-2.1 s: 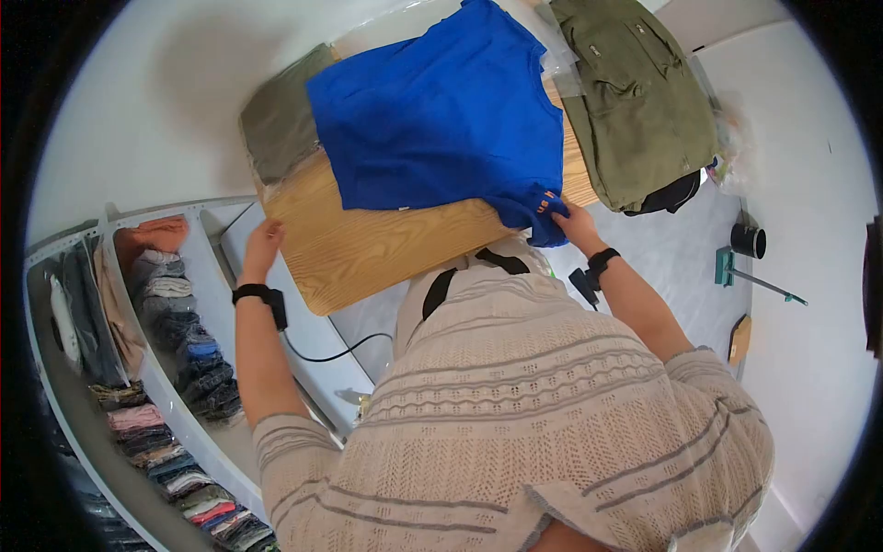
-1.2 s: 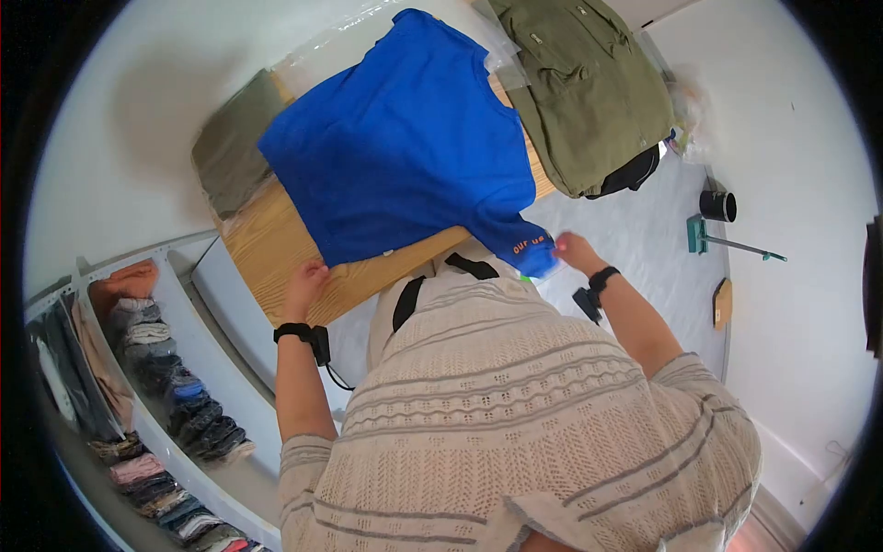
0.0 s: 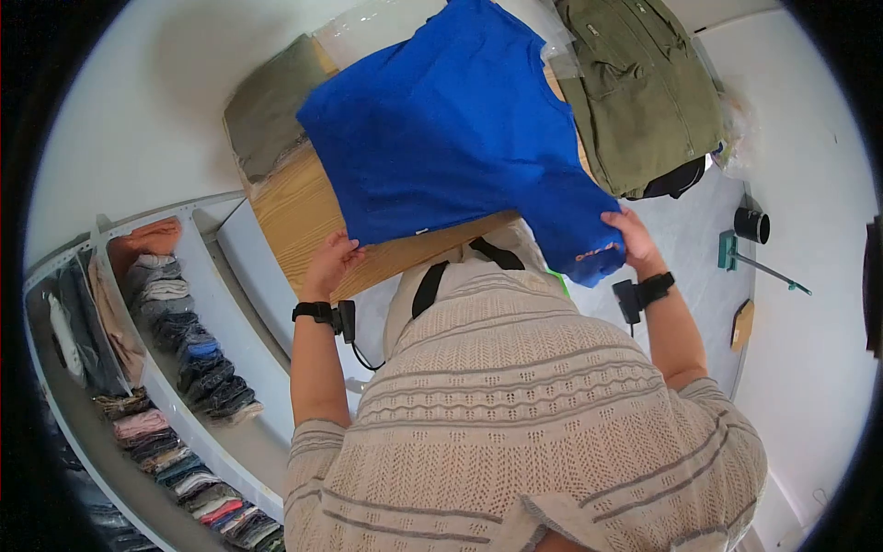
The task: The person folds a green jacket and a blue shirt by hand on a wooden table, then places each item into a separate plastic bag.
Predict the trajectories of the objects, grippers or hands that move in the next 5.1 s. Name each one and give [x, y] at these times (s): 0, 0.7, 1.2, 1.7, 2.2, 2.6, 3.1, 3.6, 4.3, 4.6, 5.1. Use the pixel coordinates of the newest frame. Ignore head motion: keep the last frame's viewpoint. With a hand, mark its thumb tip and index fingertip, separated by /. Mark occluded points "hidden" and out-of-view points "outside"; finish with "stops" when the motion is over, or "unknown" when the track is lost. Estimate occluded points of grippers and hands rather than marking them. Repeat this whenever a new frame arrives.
blue shirt with orange lettering: [448, 138] [438, 112] [440, 116] [440, 128] [442, 127] [441, 127] [448, 125] [454, 120] [439, 131] [437, 134] [442, 139]
left hand: [354, 240]/[354, 235] [335, 194]/[331, 186] [351, 212]/[347, 207] [356, 195]/[348, 183] [365, 188]/[359, 187] [381, 174]/[372, 163] [464, 131]/[457, 134] [404, 110]/[401, 96] [349, 200]/[335, 190] [342, 218]/[335, 212] [336, 221]/[332, 221]
right hand: [601, 214]/[588, 208] [565, 115]/[569, 111] [566, 156]/[567, 146] [544, 166]/[551, 154] [499, 132]/[509, 128] [521, 138]/[517, 132] [576, 153]/[566, 146] [581, 160]/[566, 145] [561, 150]/[565, 154] [566, 153]/[572, 154] [566, 172]/[574, 169]

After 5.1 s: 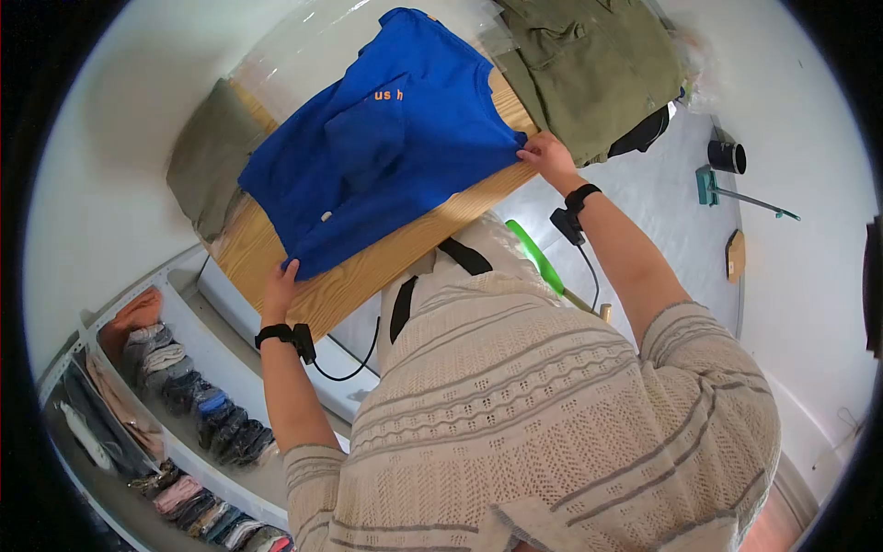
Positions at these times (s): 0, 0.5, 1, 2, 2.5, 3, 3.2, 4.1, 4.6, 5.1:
blue shirt with orange lettering: [384, 149] [384, 148] [387, 147] [381, 162] [383, 158] [396, 181] [394, 181] [385, 177] stops
left hand: [298, 262]/[295, 260] [285, 201]/[278, 192] [319, 163]/[318, 158] [301, 267]/[294, 262] [308, 262]/[299, 260] [323, 296]/[316, 283] [265, 285]/[257, 276] [255, 200]/[256, 203] [266, 199]/[255, 196] [267, 216]/[257, 209]
right hand: [520, 155]/[527, 149] [516, 155]/[524, 149] [516, 157]/[530, 143] [518, 155]/[530, 144] [512, 150]/[529, 139] [526, 181]/[533, 177] [518, 130]/[526, 124] [428, 35]/[442, 39] [409, 31]/[421, 17] [448, 56]/[440, 45]

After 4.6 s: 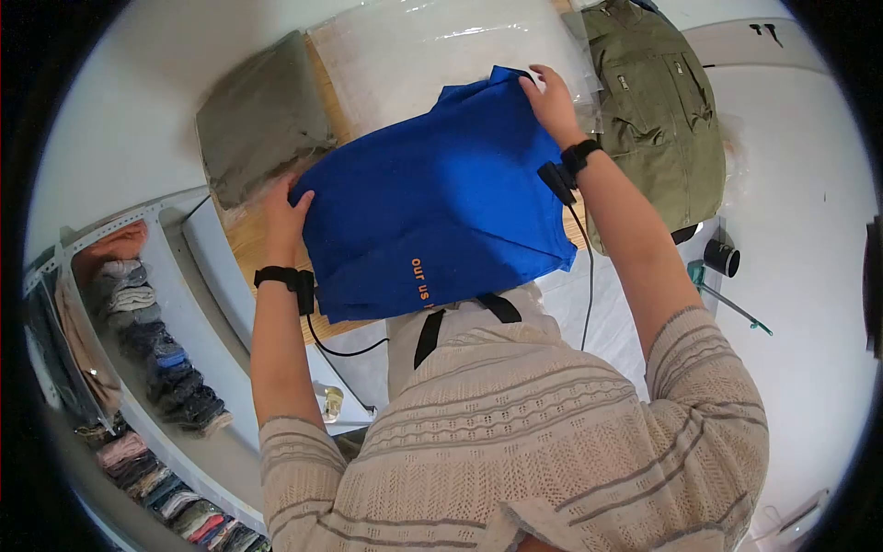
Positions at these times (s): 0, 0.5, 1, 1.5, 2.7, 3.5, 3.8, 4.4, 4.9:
blue shirt with orange lettering: [435, 207] [437, 217] [440, 246] [437, 243] [441, 238] [446, 240] [444, 245] [452, 244] [450, 239]
left hand: [308, 189]/[296, 180] [305, 209]/[298, 198] [305, 252]/[312, 242] [309, 254]/[316, 242] [313, 257]/[315, 244] [311, 254]/[307, 244] [317, 270]/[322, 259] [459, 175]/[465, 162] [452, 174]/[445, 171]
right hand: [521, 79]/[535, 67] [560, 135]/[558, 121] [543, 233]/[537, 227] [540, 147]/[548, 152] [519, 142]/[531, 130] [573, 139]/[558, 117] [557, 208]/[541, 190] [565, 164]/[564, 157] [563, 160]/[555, 162]

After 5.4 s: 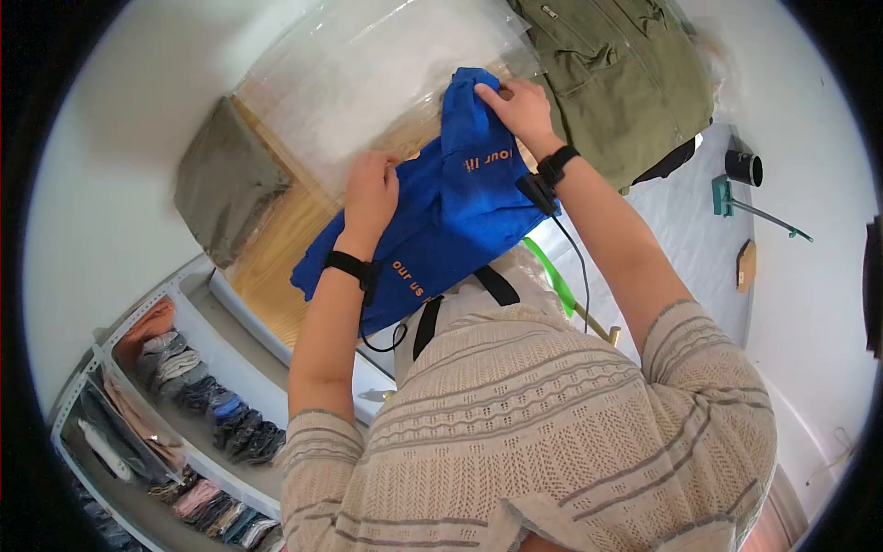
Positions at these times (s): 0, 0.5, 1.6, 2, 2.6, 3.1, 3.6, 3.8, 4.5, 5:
blue shirt with orange lettering: [428, 228] [420, 223] [416, 240] [414, 235] [415, 230] [410, 234] [383, 226] [389, 221] [389, 227] [386, 230]
left hand: [390, 170]/[389, 158] [383, 269]/[386, 248] [356, 335]/[343, 310] [306, 277]/[303, 275] [320, 276]/[312, 275] [321, 284]/[309, 278] [308, 298]/[301, 295] [307, 303]/[318, 304] [321, 300]/[324, 295] [313, 308]/[308, 292]
right hand: [489, 88]/[502, 91] [448, 224]/[439, 216] [522, 125]/[502, 121] [494, 123]/[494, 114] [515, 134]/[528, 135] [488, 137]/[510, 137] [452, 114]/[475, 105] [503, 136]/[527, 129] [456, 174]/[454, 149] [401, 255]/[383, 231]

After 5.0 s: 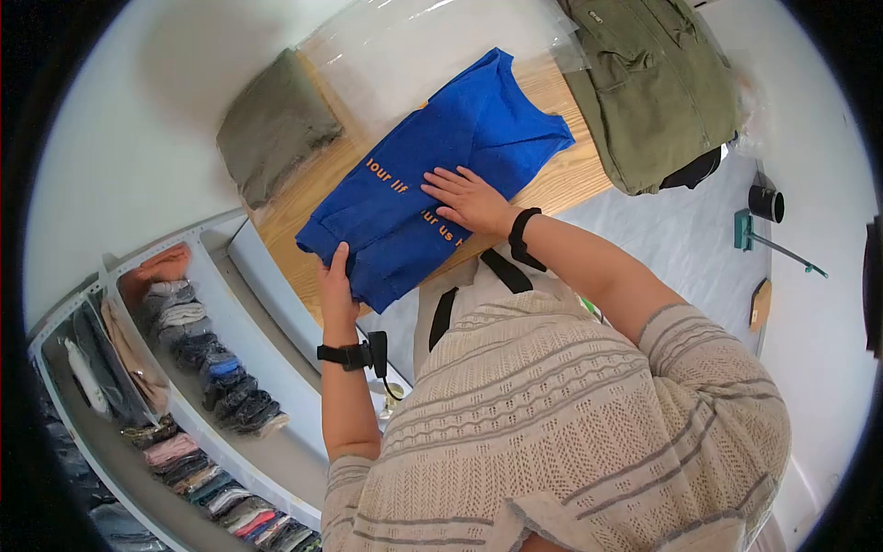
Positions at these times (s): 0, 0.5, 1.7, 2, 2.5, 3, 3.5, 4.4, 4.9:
blue shirt with orange lettering: [430, 182] [499, 133] [504, 134] stops
left hand: [344, 243]/[340, 232] [488, 120]/[485, 119] [491, 95]/[483, 74] [497, 107]/[500, 86] [499, 102]/[499, 79] [510, 99]/[508, 77] [508, 94]/[498, 74] [505, 73]/[499, 68] [510, 70]/[496, 56]
right hand: [440, 211]/[426, 185] [501, 143]/[481, 147] [541, 151]/[545, 144] [538, 157]/[540, 145] unknown

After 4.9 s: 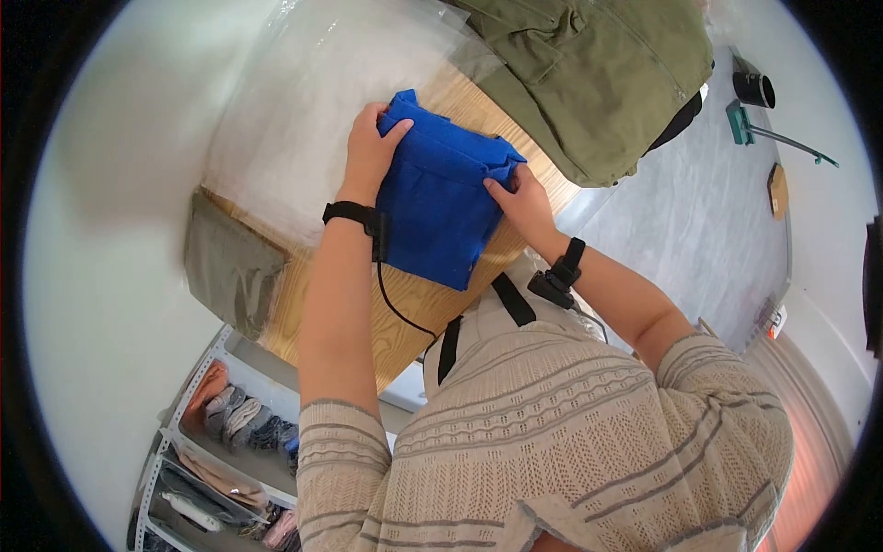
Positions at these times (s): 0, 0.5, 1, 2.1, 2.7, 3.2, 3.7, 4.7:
blue shirt with orange lettering: [439, 196] [425, 192] [415, 201] [374, 209] [392, 252] [498, 237] [560, 246] [468, 331]
clear plastic bag: [322, 110] [322, 110] [322, 110] [322, 110] [335, 175] [369, 230] [387, 241] [367, 336]
left hand: [409, 122]/[387, 106] [404, 210]/[392, 172] [443, 290]/[440, 249] [345, 239]/[358, 229] [345, 309]/[332, 297] [418, 330]/[403, 306] [416, 313]/[402, 290] [452, 357]/[400, 327]
right hand: [488, 186]/[507, 178] [448, 209]/[431, 179] [498, 228]/[463, 218] [373, 185]/[358, 176] [430, 248]/[418, 233] [549, 273]/[546, 259] [591, 281]/[600, 269] [524, 330]/[514, 326]

